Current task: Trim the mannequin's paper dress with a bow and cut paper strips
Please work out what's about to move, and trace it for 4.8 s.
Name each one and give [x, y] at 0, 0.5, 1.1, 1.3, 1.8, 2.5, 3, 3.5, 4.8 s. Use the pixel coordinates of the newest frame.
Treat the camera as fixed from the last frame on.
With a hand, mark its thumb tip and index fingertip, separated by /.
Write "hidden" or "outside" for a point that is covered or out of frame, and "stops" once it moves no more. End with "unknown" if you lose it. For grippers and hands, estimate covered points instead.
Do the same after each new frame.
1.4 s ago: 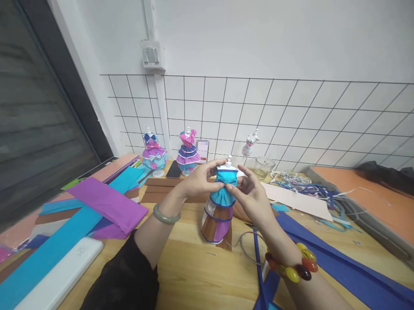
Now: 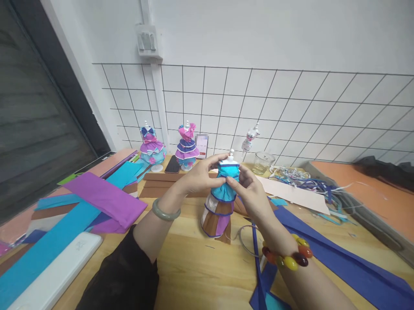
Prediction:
left hand: [226, 181]/[231, 155] [227, 177]/[232, 154] [226, 175]/[229, 153] [226, 177]/[230, 154] [227, 184]/[231, 155] [226, 183]/[231, 157] [228, 184]/[231, 156] [226, 176]/[233, 155] [221, 162]/[231, 156]
right hand: [229, 178]/[232, 164] [229, 179]/[238, 160] [226, 185]/[239, 161] [228, 183]/[238, 161] [232, 182]/[238, 162] [227, 185]/[237, 164] [232, 182]/[238, 163] [243, 177]/[238, 164] [237, 180]/[235, 164]

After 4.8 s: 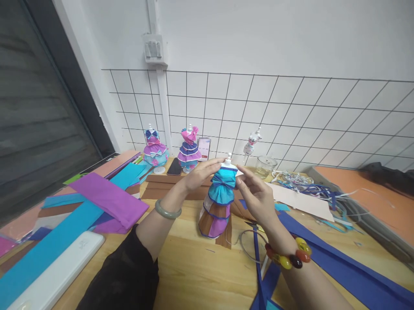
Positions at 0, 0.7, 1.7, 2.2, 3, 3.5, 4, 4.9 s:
small mannequin in a turquoise, brown and purple paper dress with a bow: [219, 199] [218, 199] [217, 198] [217, 198] [234, 205] [238, 203] [238, 204] [235, 207]
left hand: [223, 165]/[232, 159] [223, 166]/[232, 160] [218, 164]/[228, 158] [220, 165]/[229, 159] [241, 178]/[247, 162] [241, 184]/[247, 182] [240, 186]/[245, 187] [238, 188]/[243, 190]
right hand: [238, 183]/[237, 167] [234, 185]/[236, 166] [230, 186]/[233, 167] [229, 185]/[227, 176] [262, 171]/[255, 173] [266, 167]/[261, 168] [265, 167]/[260, 167] [262, 168]/[257, 168]

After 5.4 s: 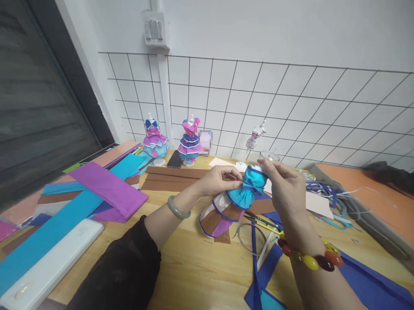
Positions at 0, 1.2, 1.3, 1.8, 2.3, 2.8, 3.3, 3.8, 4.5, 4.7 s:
left hand: [244, 186]/[241, 182] [242, 188]/[241, 184] [241, 188]/[241, 184] [245, 188]/[241, 183] [243, 192]/[244, 184] [249, 192]/[244, 181] [244, 190]/[244, 183] [243, 183]/[241, 179] stops

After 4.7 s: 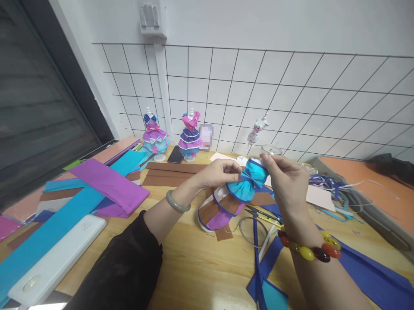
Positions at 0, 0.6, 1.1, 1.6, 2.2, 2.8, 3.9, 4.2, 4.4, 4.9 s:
small mannequin in a turquoise, brown and purple paper dress with a bow: [234, 195] [237, 195] [232, 186] [233, 189] [233, 186] stops
left hand: [246, 179]/[243, 176] [248, 189]/[248, 177] [240, 170]/[240, 159] [238, 165]/[240, 156] [238, 165]/[236, 156] [239, 168]/[236, 158] [239, 170]/[238, 164] [237, 168]/[239, 164] stops
right hand: [264, 156]/[260, 160] [267, 157]/[263, 159] [269, 153]/[260, 149] [247, 164]/[250, 153] [249, 165]/[248, 165] [246, 168]/[247, 166] [249, 169]/[251, 167] stops

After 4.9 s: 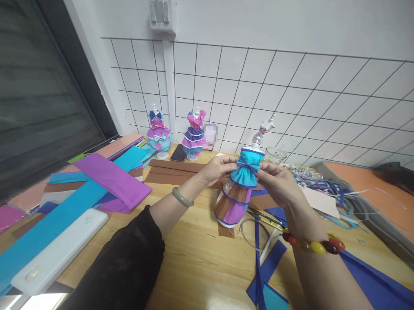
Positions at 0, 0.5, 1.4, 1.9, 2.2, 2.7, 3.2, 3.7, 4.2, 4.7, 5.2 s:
left hand: [241, 166]/[243, 166] [242, 168]/[241, 165] [241, 170]/[246, 166] [241, 170]/[247, 166] [243, 170]/[249, 166] [242, 171]/[248, 168] [242, 172]/[247, 170] [243, 171]/[247, 169] [243, 172]/[245, 170] [243, 171]/[244, 169] [249, 173]/[245, 168]
right hand: [255, 171]/[256, 171] [254, 171]/[253, 169] [252, 171]/[246, 165] [251, 173]/[245, 170] [253, 173]/[246, 170] [252, 173]/[251, 174] [252, 175]/[250, 173] [252, 173]/[249, 175] [251, 173]/[247, 174] [252, 172]/[249, 175] [256, 171]/[249, 170]

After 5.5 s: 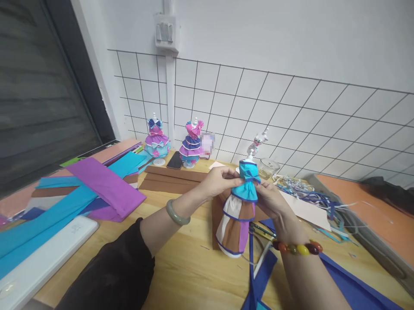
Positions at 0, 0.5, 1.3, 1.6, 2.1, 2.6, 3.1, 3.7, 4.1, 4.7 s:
small mannequin in a turquoise, brown and purple paper dress with a bow: [241, 204] [242, 210] [236, 201] [234, 195] [234, 189] stops
left hand: [247, 183]/[242, 179] [246, 179]/[242, 179] [242, 176]/[241, 175] [241, 173]/[238, 175] [240, 174]/[238, 175] [241, 176]/[240, 174] [241, 177]/[237, 174] [239, 178]/[236, 172] [233, 175]/[235, 169] [235, 176]/[236, 173]
right hand: [252, 182]/[245, 184] [250, 181]/[246, 184] [247, 178]/[241, 178] [246, 177]/[242, 175] [244, 181]/[242, 177] [244, 179]/[242, 177] [244, 180]/[242, 177] [247, 182]/[244, 178] [245, 179]/[242, 177] [243, 179]/[242, 180]

